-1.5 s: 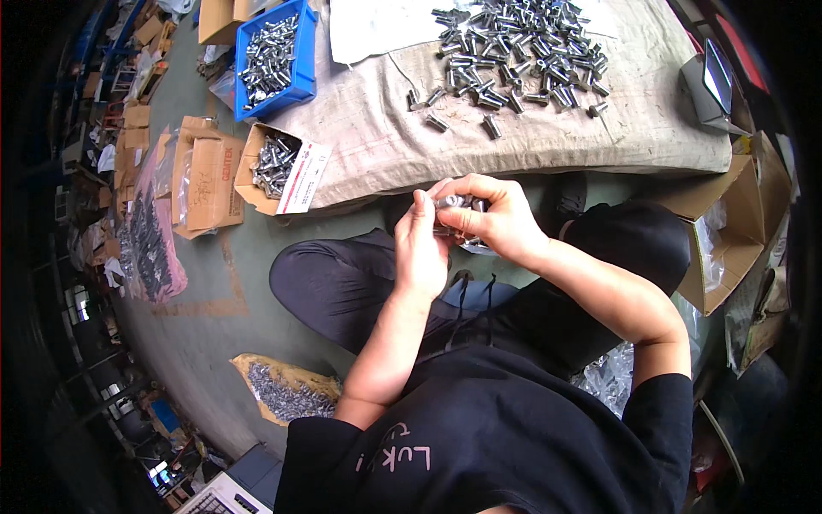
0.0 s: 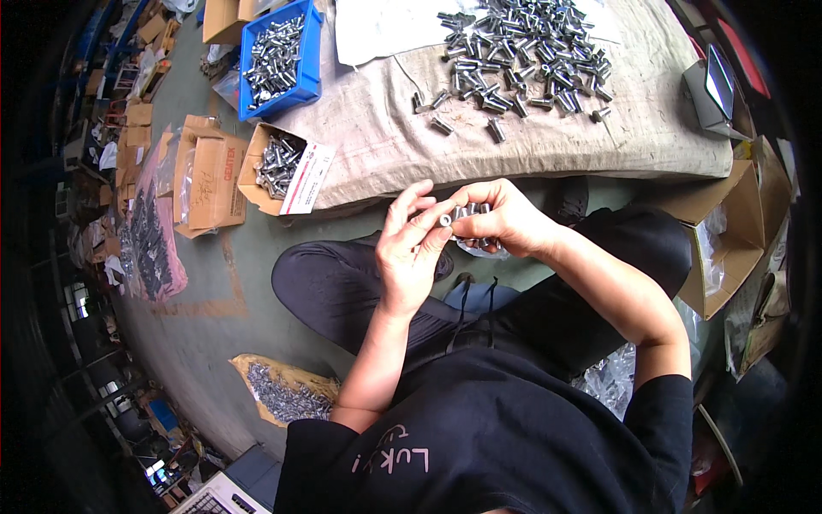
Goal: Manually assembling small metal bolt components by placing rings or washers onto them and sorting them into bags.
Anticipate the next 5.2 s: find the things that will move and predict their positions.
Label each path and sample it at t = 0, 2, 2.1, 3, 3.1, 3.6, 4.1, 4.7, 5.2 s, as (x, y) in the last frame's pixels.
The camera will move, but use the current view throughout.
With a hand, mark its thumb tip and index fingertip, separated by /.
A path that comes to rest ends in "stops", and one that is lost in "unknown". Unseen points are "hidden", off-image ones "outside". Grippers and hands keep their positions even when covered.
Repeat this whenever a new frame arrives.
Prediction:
handful of steel bolts: (473, 225) (431, 245) (432, 245) (422, 237) (420, 237) (416, 235) (404, 269) (436, 269) (425, 259)
steel bolt: hidden (448, 202) (449, 203) (446, 210) (446, 210) (440, 209) (287, 61) hidden hidden
left hand: (451, 225)/(448, 201) (403, 211)/(438, 214) (405, 212)/(440, 216) (435, 230)/(430, 201) (433, 230)/(428, 200) (422, 221)/(426, 200) (363, 231)/(412, 247) (385, 216)/(450, 235) (405, 228)/(427, 227)
right hand: (456, 229)/(451, 223) (465, 200)/(450, 196) (466, 201)/(450, 196) (461, 213)/(446, 198) (461, 214)/(446, 197) (458, 214)/(443, 197) (310, 85)/(313, 75) (428, 233)/(423, 235) (453, 232)/(436, 211)

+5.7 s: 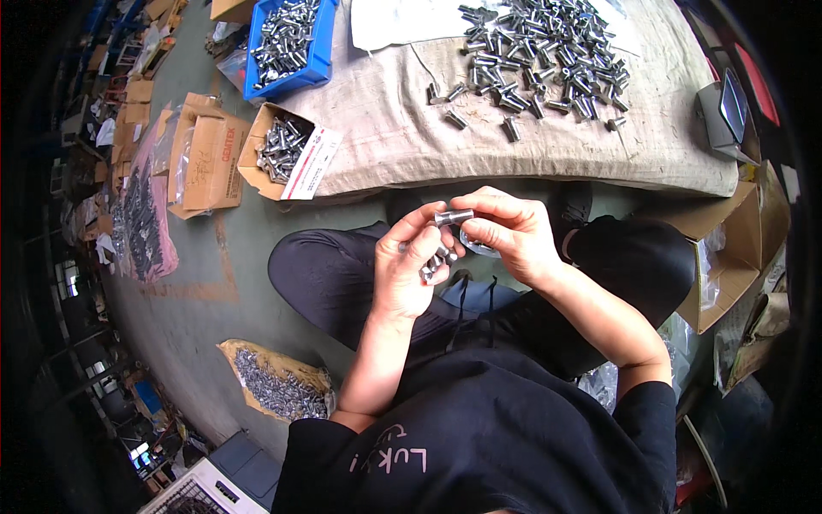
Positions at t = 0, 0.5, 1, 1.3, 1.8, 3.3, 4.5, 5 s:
left hand: (427, 227)/(441, 209) (421, 213)/(447, 219) (427, 225)/(440, 221) (442, 236)/(441, 211) (422, 215)/(444, 206) (425, 218)/(441, 212) (421, 214)/(454, 210) (400, 214)/(448, 206)
right hand: (467, 229)/(455, 203) (449, 245)/(455, 238) (466, 226)/(457, 205) (466, 231)/(456, 206) (454, 240)/(460, 227) (466, 219)/(460, 204) (483, 191)/(482, 218) (452, 250)/(444, 234)

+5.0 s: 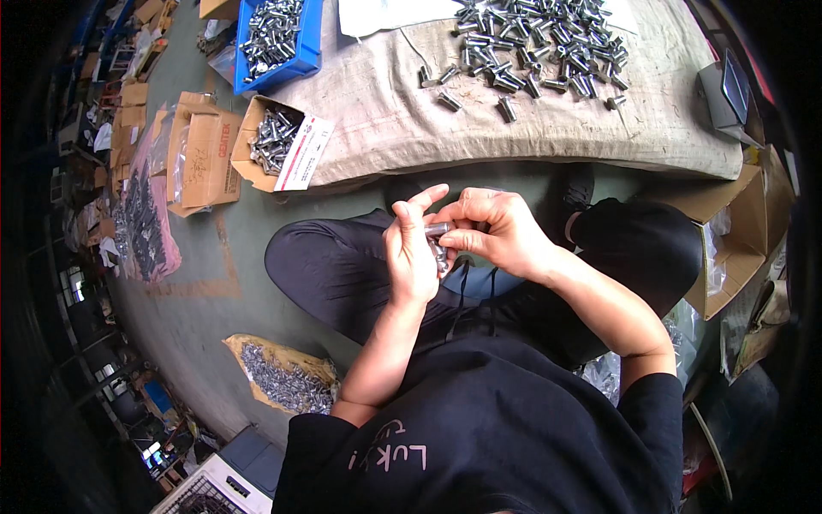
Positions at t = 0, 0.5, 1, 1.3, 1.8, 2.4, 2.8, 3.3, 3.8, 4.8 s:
handful of steel bolts: (438, 254) (416, 255) (421, 255) (425, 258) (431, 249) (430, 239) (433, 252) (431, 252) (490, 209) (491, 212)
left hand: (391, 201)/(442, 191) (421, 213)/(423, 189) (437, 220)/(432, 190) (427, 212)/(435, 205) (402, 198)/(432, 186) (409, 200)/(431, 190) (429, 209)/(444, 197) (420, 204)/(448, 225) (421, 200)/(455, 228) (421, 212)/(428, 203)
right hand: (447, 236)/(438, 219) (459, 209)/(449, 199) (463, 200)/(463, 221) (457, 201)/(448, 206) (459, 217)/(456, 222) (453, 237)/(448, 211) (472, 184)/(456, 185) (465, 195)/(453, 193) (487, 170)/(480, 185) (459, 216)/(450, 201)

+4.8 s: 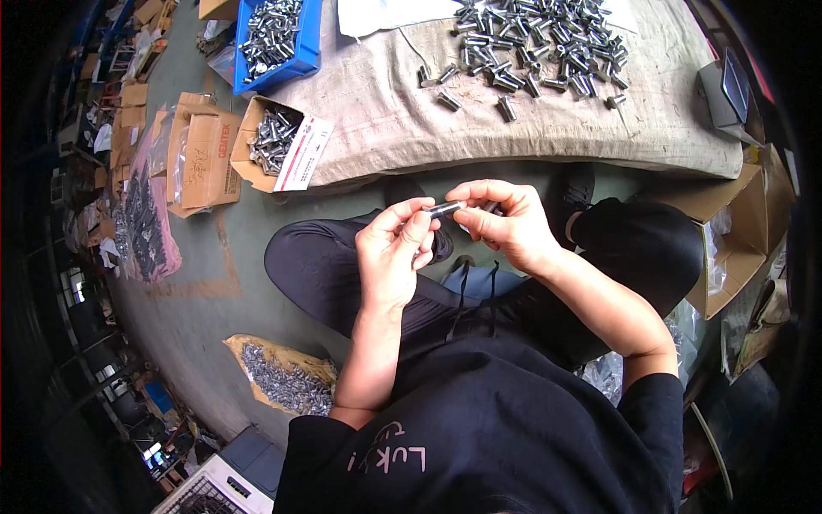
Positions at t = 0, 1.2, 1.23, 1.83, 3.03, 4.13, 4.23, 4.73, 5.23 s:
handful of steel bolts: (492, 212) (473, 230) (472, 233) (486, 219) (485, 219) (485, 220) (485, 219) (516, 209) hidden
left hand: (421, 212)/(428, 202) (403, 199)/(404, 176) (407, 198)/(404, 174) (412, 206)/(425, 197) (406, 203)/(408, 175) (427, 214)/(426, 193) (436, 215)/(431, 193) (209, 407)/(272, 408) outside/(238, 513)
right hand: (460, 216)/(451, 201) (447, 231)/(450, 223) (440, 240)/(443, 227) (453, 219)/(453, 204) (483, 180)/(483, 189) (460, 212)/(457, 198) (467, 204)/(457, 197) (501, 190)/(500, 193) (500, 198)/(502, 191)

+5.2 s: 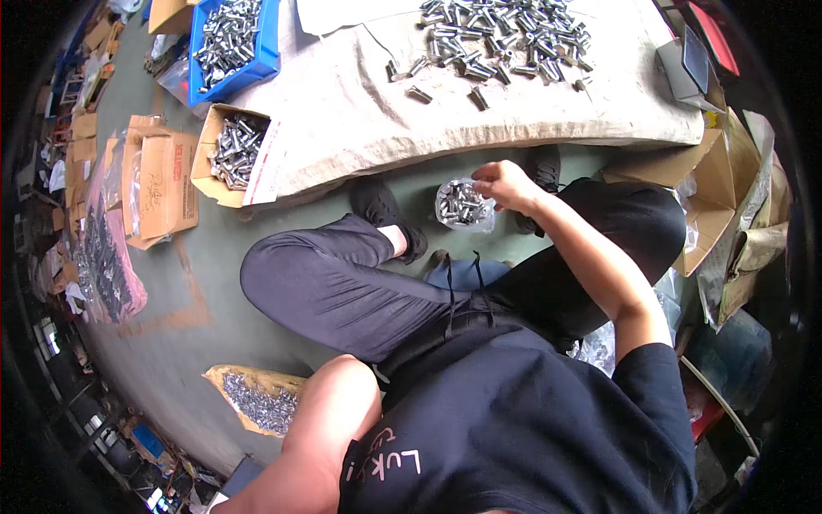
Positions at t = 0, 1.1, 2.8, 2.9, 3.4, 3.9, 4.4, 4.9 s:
steel bolt: hidden hidden (365, 19) (365, 19) (325, 26) hidden hidden hidden
handful of steel bolts: hidden hidden (455, 45) (455, 45) (455, 45) (455, 45) (453, 49) (427, 38)
left hand: outside outside (455, 24)/(440, 11) (457, 32)/(440, 15) (360, 27)/(348, 16) (474, 65)/(459, 26) (455, 56)/(445, 38) (429, 41)/(430, 34)
right hand: (475, 187)/(474, 180) (492, 191)/(490, 187) (474, 200)/(469, 195) (474, 201)/(469, 196) (474, 210)/(468, 203) (468, 206)/(464, 201) (468, 211)/(463, 202) (466, 202)/(464, 195)

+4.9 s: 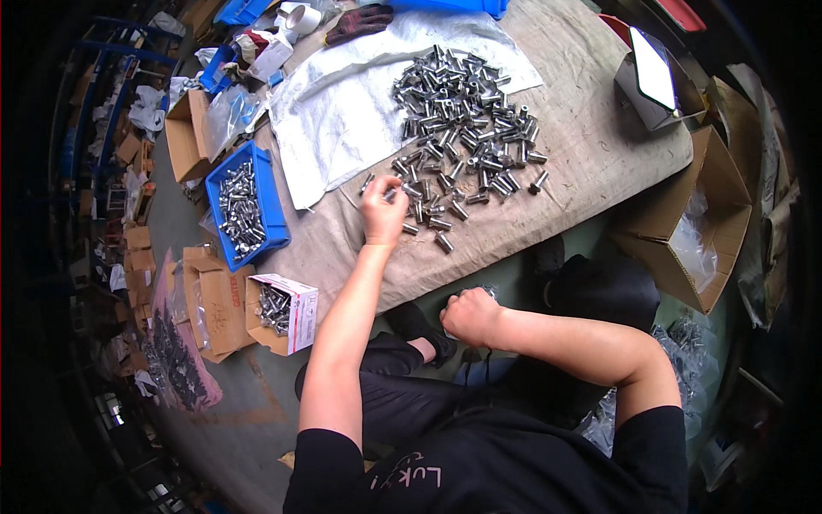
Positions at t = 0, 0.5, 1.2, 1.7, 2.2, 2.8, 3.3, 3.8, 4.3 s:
handful of steel bolts: (390, 195) (371, 259) (396, 354) (393, 373) (391, 382) (391, 391) (391, 395) (414, 389) (401, 376)
left hand: (398, 188)/(397, 182) (361, 234)/(368, 229) (380, 326)/(395, 325) (389, 353)/(392, 333) (414, 367)/(412, 355) (411, 374)/(392, 364) (397, 386)/(392, 357) (419, 381)/(419, 348) (389, 349)/(397, 337)
right hand: (462, 325)/(461, 318) (429, 273)/(431, 268) (426, 338)/(419, 333) (424, 354)/(419, 343) (425, 367)/(420, 355) (430, 371)/(416, 367) (426, 368)/(421, 355) (419, 353)/(415, 350) (420, 365)/(414, 353)

